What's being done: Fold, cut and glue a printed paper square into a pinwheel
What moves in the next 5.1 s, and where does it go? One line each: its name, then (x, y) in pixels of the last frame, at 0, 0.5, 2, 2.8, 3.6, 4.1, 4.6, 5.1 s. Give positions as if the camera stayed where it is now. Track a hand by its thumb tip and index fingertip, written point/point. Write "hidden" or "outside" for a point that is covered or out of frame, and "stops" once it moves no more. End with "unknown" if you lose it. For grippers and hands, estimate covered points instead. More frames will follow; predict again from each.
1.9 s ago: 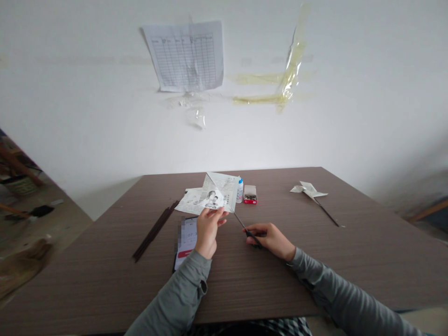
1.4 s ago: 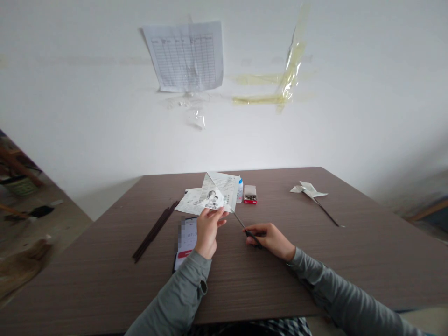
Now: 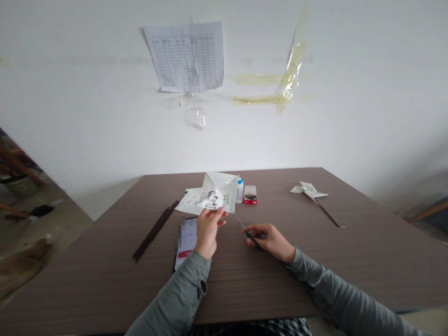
printed paper square: (218, 192) (220, 192) (225, 193) (226, 193) (226, 193) (227, 194) (228, 195) (230, 196)
left hand: (228, 206)/(218, 210) (228, 205)/(219, 209) (231, 209)/(223, 212) (231, 210)/(223, 212) (231, 209)/(223, 212) (232, 209)/(224, 212) (234, 210)/(226, 213) (235, 211)/(229, 213)

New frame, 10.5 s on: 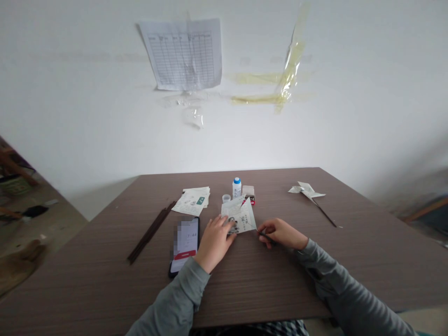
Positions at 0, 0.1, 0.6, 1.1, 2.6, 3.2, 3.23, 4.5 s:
printed paper square: (239, 216) (239, 217) (239, 219) (246, 224) stops
black-handled scissors: (258, 231) (258, 232) (267, 235) (255, 218) (238, 222) (232, 227) (232, 227) (214, 208)
left hand: (230, 232)/(236, 225) (231, 233)/(236, 227) (232, 234)/(236, 228) (238, 239)/(242, 233) (237, 239)/(239, 238) (220, 236)/(225, 240) (218, 236)/(224, 239) (209, 215)/(213, 219)
right hand: (253, 241)/(256, 238) (255, 242)/(257, 239) (268, 245)/(267, 240) (260, 226)/(255, 218) (250, 232)/(244, 223) (251, 233)/(245, 224) stops

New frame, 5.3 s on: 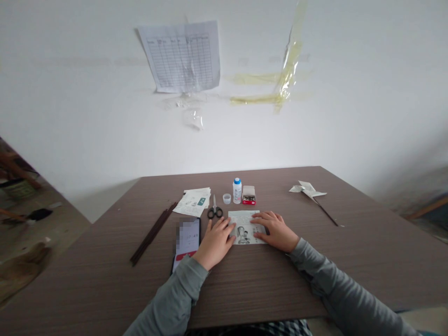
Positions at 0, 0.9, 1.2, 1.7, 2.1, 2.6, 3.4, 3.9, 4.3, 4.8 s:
glue bottle with blue top: (237, 190) (237, 190) (237, 192) (237, 189) (253, 193) (261, 204) (252, 211) (249, 213) stops
left hand: (230, 236)/(237, 225) (226, 237)/(233, 226) (225, 237)/(232, 227) (225, 237)/(232, 227) (226, 237)/(232, 228) (232, 241)/(235, 231) (237, 246)/(238, 228) stops
right hand: (254, 234)/(247, 225) (245, 202)/(235, 193) (245, 201)/(230, 193) (248, 198)/(230, 190) (258, 198)/(244, 189) (259, 206)/(255, 195) (243, 215)/(251, 218) (242, 219)/(249, 222) stops

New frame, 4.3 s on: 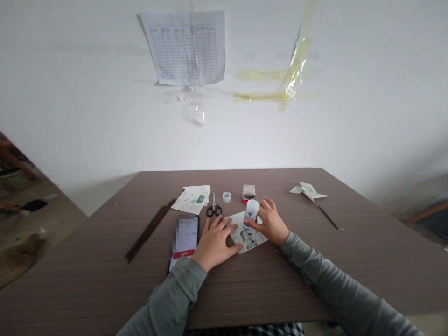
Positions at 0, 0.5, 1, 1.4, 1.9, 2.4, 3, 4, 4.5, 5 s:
glue bottle with blue top: (251, 213) (250, 212) (251, 213) (251, 213) (259, 209) (263, 202) (265, 202) (267, 202) (252, 189) (239, 188)
left hand: (239, 247)/(239, 228) (239, 246)/(239, 227) (239, 246)/(239, 228) (239, 247)/(239, 228) (237, 247)/(238, 228) (237, 247)/(238, 228) (237, 247)/(238, 228) (236, 247)/(238, 228) (228, 245)/(231, 227) (228, 247)/(232, 229)
right hand: (242, 219)/(251, 223) (242, 219)/(252, 223) (242, 220)/(251, 223) (243, 219)/(253, 223) (252, 212)/(249, 203) (271, 206)/(257, 194) (264, 204)/(259, 205) (262, 203)/(267, 201) (247, 190)/(253, 189) (237, 188)/(240, 187)

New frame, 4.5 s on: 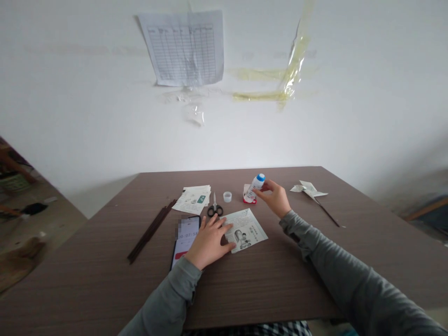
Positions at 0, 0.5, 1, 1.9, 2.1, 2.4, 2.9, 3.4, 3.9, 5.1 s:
glue bottle with blue top: (255, 188) (241, 187) stops
left hand: (232, 245)/(234, 227) (232, 247)/(235, 228) (232, 246)/(235, 228) (234, 242)/(236, 228) (235, 242)/(235, 229) (235, 242)/(236, 228) (234, 242)/(235, 228) (237, 244)/(236, 231) (238, 244)/(238, 228) (239, 245)/(242, 230)
right hand: (250, 189)/(256, 188) (239, 187)/(242, 186) (239, 191)/(239, 187) (253, 235)/(250, 236) (251, 244)/(250, 245) (249, 243)/(245, 240) (250, 237)/(251, 243) (252, 228)/(252, 231) (250, 228)/(246, 231) (247, 228)/(244, 232)

